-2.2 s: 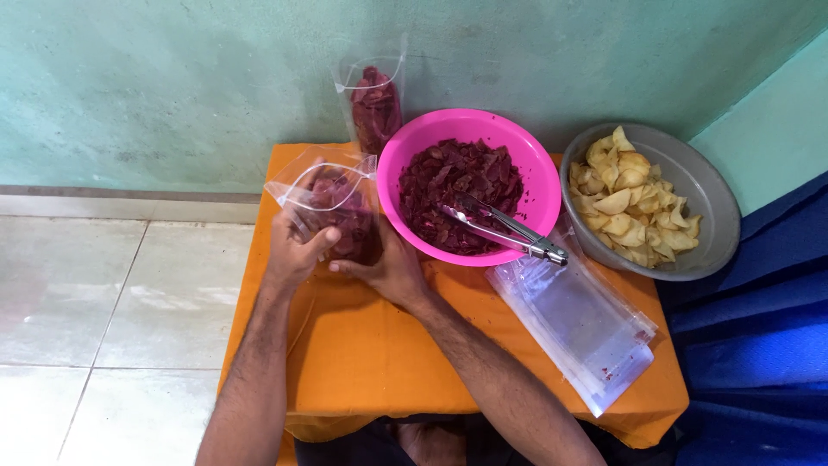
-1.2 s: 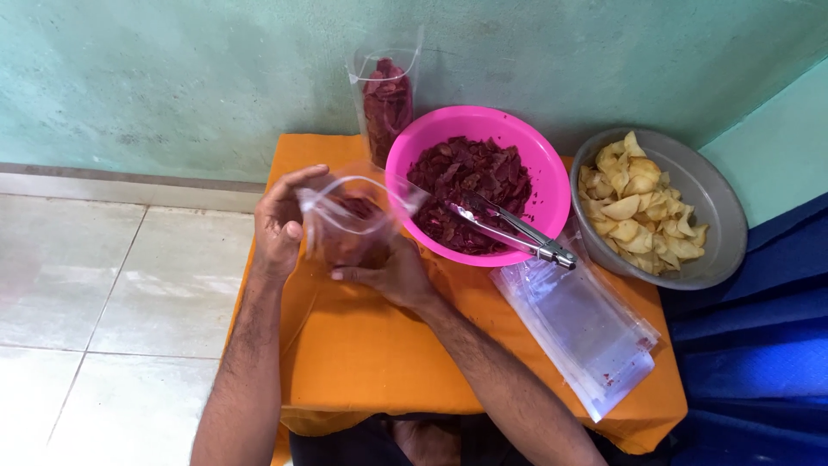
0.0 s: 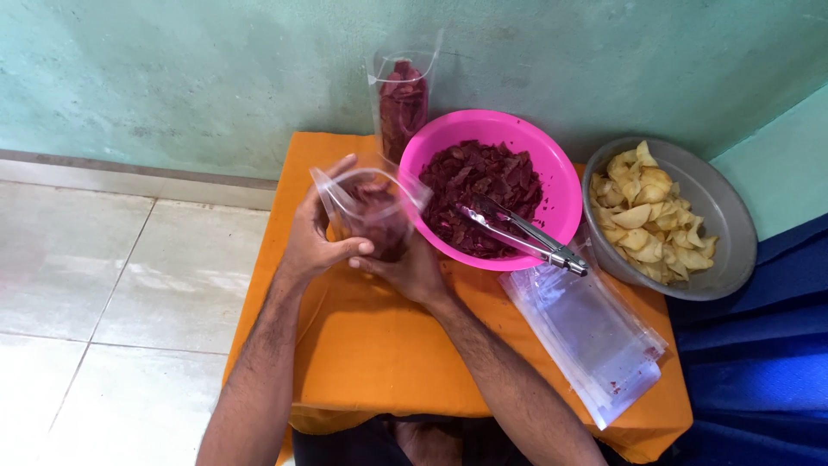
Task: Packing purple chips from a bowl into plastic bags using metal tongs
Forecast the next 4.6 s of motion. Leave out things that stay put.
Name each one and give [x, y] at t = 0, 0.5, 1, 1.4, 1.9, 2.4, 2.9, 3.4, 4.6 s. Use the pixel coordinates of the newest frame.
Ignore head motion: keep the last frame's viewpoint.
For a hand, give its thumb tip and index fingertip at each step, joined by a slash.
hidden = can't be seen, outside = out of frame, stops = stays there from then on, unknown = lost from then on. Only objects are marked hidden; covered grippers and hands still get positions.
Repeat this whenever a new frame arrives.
clear bag of purple chips: [373, 216] [366, 219] [368, 210] [367, 213] [372, 205] [369, 209] [361, 215] [365, 200] [336, 198]
left hand: [378, 248]/[350, 156] [375, 250]/[358, 213] [351, 244]/[338, 162] [379, 253]/[360, 178] [380, 244]/[354, 162] [379, 238]/[364, 201] [297, 238]/[325, 153] [393, 240]/[330, 169] [343, 206]/[337, 192]
right hand: [341, 266]/[357, 225] [338, 272]/[357, 239] [331, 267]/[359, 237] [337, 263]/[361, 230] [344, 257]/[367, 223] [339, 254]/[367, 215] [343, 266]/[370, 241] [359, 255]/[382, 206] [344, 267]/[373, 220]

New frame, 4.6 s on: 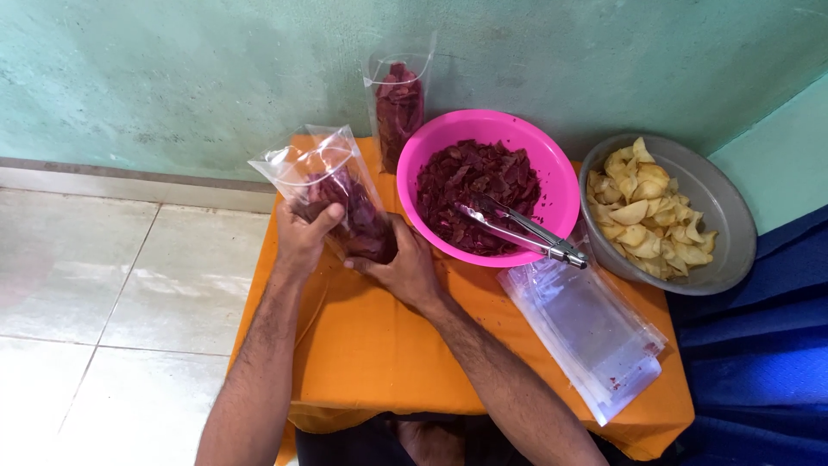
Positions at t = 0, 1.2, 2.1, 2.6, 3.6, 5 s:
clear bag of purple chips: [336, 199] [356, 215] [346, 203] [348, 202] [344, 212] [361, 206]
left hand: [343, 206]/[337, 193] [259, 201]/[323, 150] [376, 231]/[345, 175] [382, 233]/[361, 200] [287, 218]/[331, 163] [331, 209]/[337, 162]

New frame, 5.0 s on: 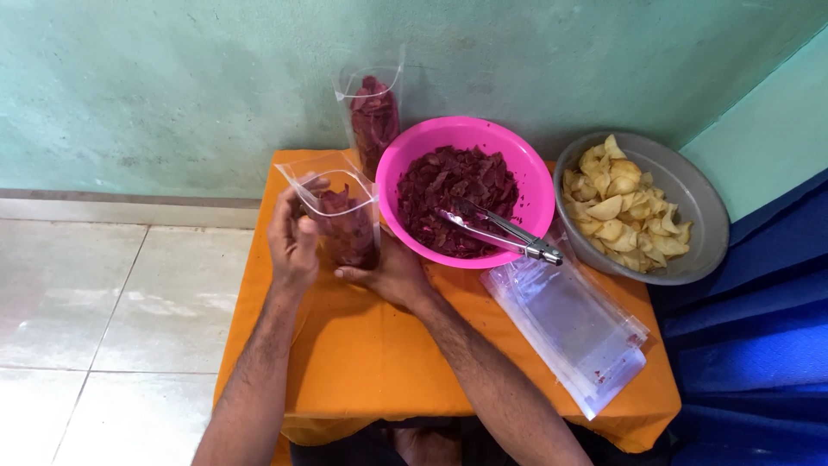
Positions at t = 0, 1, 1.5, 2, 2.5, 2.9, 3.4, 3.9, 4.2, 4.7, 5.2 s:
clear bag of purple chips: [342, 217] [350, 221] [359, 231] [347, 205] [343, 186] [327, 174] [304, 133] [337, 124] stops
left hand: [307, 222]/[313, 176] [389, 234]/[371, 144] [386, 190]/[377, 188] [339, 218]/[258, 122] [353, 217]/[312, 178] [364, 230]/[316, 179] [309, 180]/[292, 152] [336, 172]/[328, 157] [332, 168]/[330, 171] [331, 164]/[326, 155] [328, 216]/[316, 193]
right hand: [322, 279]/[346, 231] [328, 276]/[352, 226] [330, 272]/[353, 222] [347, 250]/[373, 196] [368, 246]/[375, 222] [357, 259]/[346, 224] [350, 261]/[349, 237] [352, 262]/[350, 237] [351, 262]/[349, 238] [353, 260]/[350, 238] [344, 254]/[340, 238]

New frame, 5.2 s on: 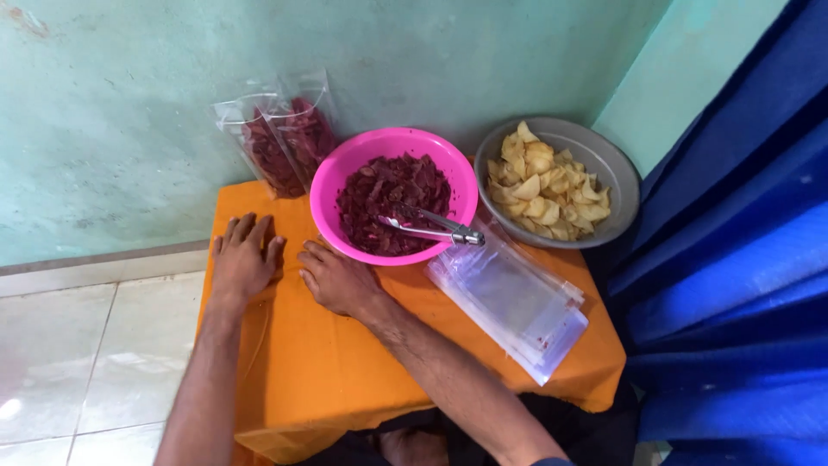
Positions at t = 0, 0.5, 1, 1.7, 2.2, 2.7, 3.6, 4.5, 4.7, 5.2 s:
left hand: [282, 237]/[269, 219] [300, 261]/[297, 259] [447, 300]/[442, 279] [468, 344]/[457, 299] [456, 329]/[444, 281] [454, 321]/[452, 280] [449, 324]/[444, 280] [450, 304]/[451, 286] [450, 306]/[449, 299] [461, 325]/[454, 277]
right hand: [299, 270]/[295, 256] [409, 306]/[404, 297] [466, 319]/[492, 255] [499, 353]/[467, 275] [495, 333]/[462, 253] [500, 341]/[482, 273] [449, 323]/[439, 303] [482, 299]/[458, 290] [483, 312]/[457, 300] [477, 349]/[485, 261]

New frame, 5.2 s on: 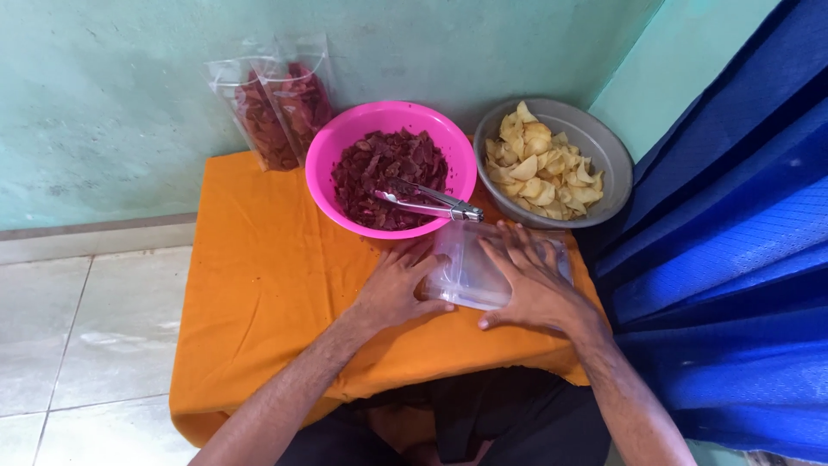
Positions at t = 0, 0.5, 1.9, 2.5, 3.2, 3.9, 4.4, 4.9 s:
stack of empty clear plastic bags: [497, 272] [493, 274] [505, 292] [485, 320] [259, 266] [260, 243] [223, 206] [230, 183]
left hand: [455, 306]/[449, 258] [458, 279]/[430, 242] [470, 298]/[439, 246] [442, 320]/[420, 254] [119, 198]/[192, 175] [199, 193]/[188, 183] [164, 189]/[191, 198] [178, 198]/[183, 164]
right hand: [472, 330]/[480, 243] [473, 325]/[472, 240] [471, 288]/[471, 232] [459, 310]/[455, 283] [265, 220]/[281, 197] [249, 232]/[259, 216] [256, 223]/[259, 199] [263, 223]/[264, 207]

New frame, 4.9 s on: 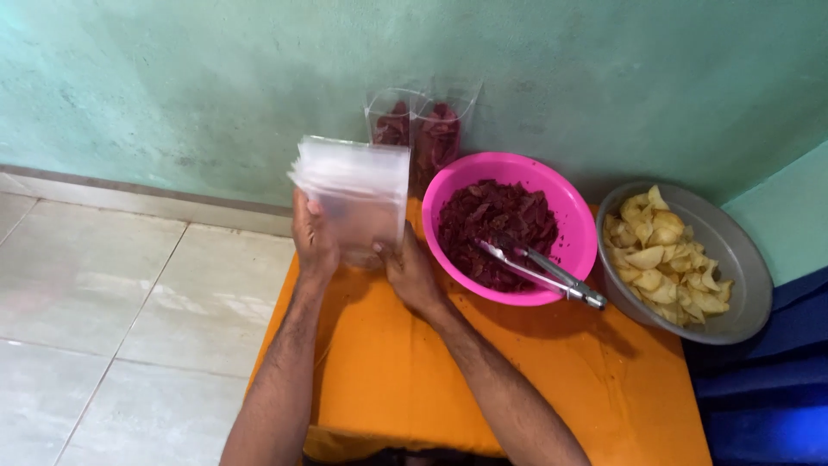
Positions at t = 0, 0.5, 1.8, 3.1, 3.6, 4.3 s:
stack of empty clear plastic bags: [356, 201] [359, 200] [380, 224] [362, 227] [353, 188] [356, 199]
left hand: [311, 206]/[317, 172] [328, 206]/[331, 192] [377, 236]/[370, 172] [361, 218]/[373, 169] [335, 173]/[301, 152] [336, 205]/[316, 178]
right hand: [374, 246]/[379, 230] [372, 249]/[379, 235] [372, 235]/[377, 222] [372, 260]/[382, 262] [375, 252]/[383, 209] [371, 259]/[387, 258]

